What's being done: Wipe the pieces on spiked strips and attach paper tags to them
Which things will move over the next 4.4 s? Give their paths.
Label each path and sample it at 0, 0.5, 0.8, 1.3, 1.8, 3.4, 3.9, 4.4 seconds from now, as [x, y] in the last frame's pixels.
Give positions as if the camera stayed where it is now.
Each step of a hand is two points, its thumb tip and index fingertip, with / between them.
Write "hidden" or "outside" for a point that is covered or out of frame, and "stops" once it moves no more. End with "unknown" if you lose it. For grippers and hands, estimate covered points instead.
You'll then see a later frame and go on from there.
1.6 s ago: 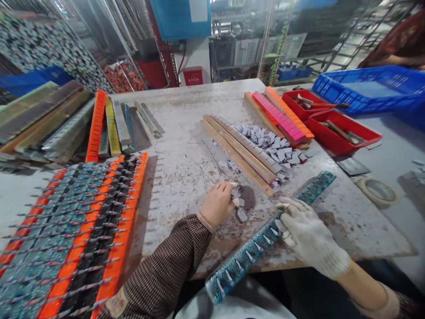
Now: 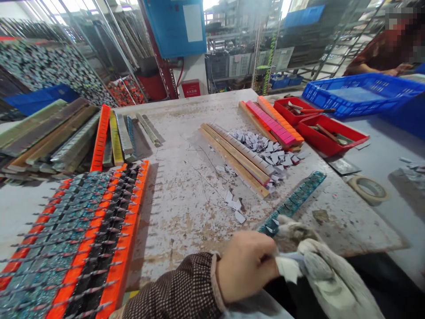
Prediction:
teal spiked strip: hidden [271, 228] [268, 232] [255, 241] [262, 230] [253, 244] [261, 233] [265, 235]
small paper tag: [292, 259] [291, 220] hidden hidden hidden hidden hidden hidden
small paper tag: hidden hidden [239, 207] [256, 212] [269, 241] hidden hidden hidden
small paper tag: hidden hidden hidden hidden hidden [241, 214] [262, 239] [282, 261]
left hand: [300, 272]/[267, 276] [252, 222]/[248, 214] [236, 209]/[236, 206] [242, 220]/[248, 220] [265, 244]/[250, 251] [237, 225]/[245, 216] [260, 249]/[251, 250] [272, 263]/[253, 273]

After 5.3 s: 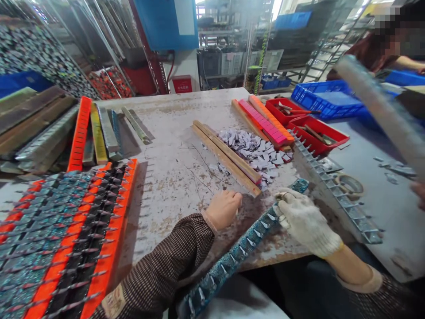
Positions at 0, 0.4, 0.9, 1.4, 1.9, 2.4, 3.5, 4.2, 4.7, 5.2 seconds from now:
teal spiked strip: [248, 243] [246, 245] [265, 223] [256, 232] [248, 240] [245, 243] [264, 222] [267, 213] [239, 247] [238, 245]
small paper tag: [245, 212] [250, 214] [270, 236] [291, 251] hidden hidden hidden hidden hidden hidden
small paper tag: [223, 196] [223, 196] [223, 196] [223, 196] [225, 193] [227, 191] [276, 230] [275, 228] hidden hidden
left hand: [232, 209]/[238, 205] [235, 217]/[243, 218] [268, 247]/[260, 241] [286, 259]/[261, 266] [228, 200]/[225, 195] [223, 198]/[226, 196] [269, 235]/[256, 243] [274, 237]/[267, 243] [210, 171]/[214, 167] [226, 185]/[226, 184]
right hand: [281, 209]/[275, 210] [280, 208]/[280, 208] [279, 227]/[274, 226] unknown

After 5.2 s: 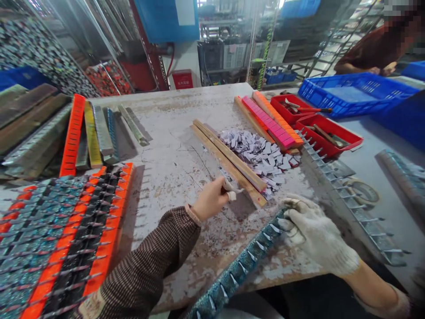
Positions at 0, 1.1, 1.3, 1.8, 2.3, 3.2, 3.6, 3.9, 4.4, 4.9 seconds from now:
teal spiked strip: [242, 264] [287, 227] [286, 223] [250, 253] [251, 253] [250, 274] [270, 235] [291, 220] [256, 246] [256, 247]
small paper tag: [229, 188] [299, 247] [301, 251] hidden hidden hidden hidden hidden hidden hidden
small paper tag: hidden hidden hidden hidden [269, 183] [306, 234] [342, 287] [314, 249] [303, 205] hidden
left hand: [228, 195]/[228, 194] [296, 256]/[275, 262] [301, 261]/[289, 269] [261, 192]/[258, 183] [267, 189]/[265, 183] [300, 240]/[287, 245] outside/[319, 302] [300, 252]/[289, 259] [273, 195]/[270, 188] [265, 192]/[266, 191]
right hand: [285, 221]/[286, 220] [317, 259]/[306, 248] [311, 250]/[299, 241] [302, 213]/[300, 214] [292, 211]/[286, 208] [318, 230]/[308, 229] [342, 261]/[325, 245] [332, 259]/[324, 250] [310, 205]/[308, 206] [302, 200]/[298, 206]

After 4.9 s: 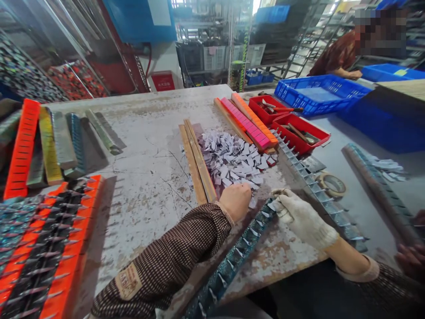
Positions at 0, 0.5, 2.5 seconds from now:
small paper tag: hidden [251, 198] [306, 277]
left hand: [244, 195]/[245, 195] [246, 203]/[245, 206] [309, 287]/[270, 287]

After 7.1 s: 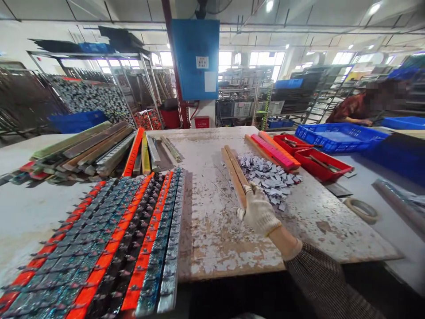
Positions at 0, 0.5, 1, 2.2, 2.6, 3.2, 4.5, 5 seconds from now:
pink slotted wooden strip: [239, 173] [246, 167] [255, 190] [246, 190] [241, 192] [233, 191] [297, 228] [291, 213]
gray slotted wooden strip: [234, 180] [239, 170] [271, 197] [290, 181] [284, 170] [271, 142] [278, 145] [278, 145]
pile of paper tags: [267, 180] [267, 180] [267, 180] [267, 180] [267, 180] [267, 180] [267, 180] [256, 172]
right hand: [236, 211]/[242, 190] [248, 183]/[248, 180] [288, 222]/[280, 205] [314, 204]/[304, 192] [300, 189]/[296, 180] [280, 151]/[282, 147] [311, 225]/[297, 211] [298, 212]/[290, 202]

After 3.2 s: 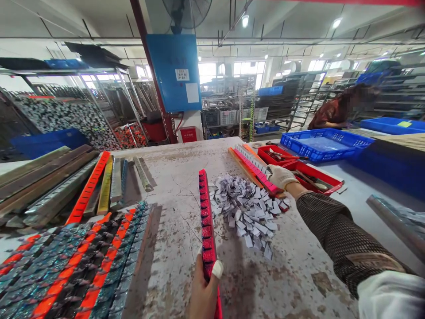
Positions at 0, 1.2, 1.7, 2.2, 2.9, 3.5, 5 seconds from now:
pink slotted wooden strip: [208, 239] [291, 297] [281, 271] [282, 270] [282, 276] [288, 261] [319, 303]
pile of paper tags: [246, 207] [246, 207] [241, 199] [245, 204] [253, 214] [250, 221] [265, 239]
left hand: [215, 262]/[208, 253] [253, 273]/[253, 257] [220, 190]/[214, 183] unknown
right hand: [264, 174]/[267, 169] [309, 291]/[289, 269] [291, 270]/[280, 251] [292, 271]/[280, 252] [279, 301]/[263, 276] [271, 278]/[255, 269] [273, 294]/[270, 293]

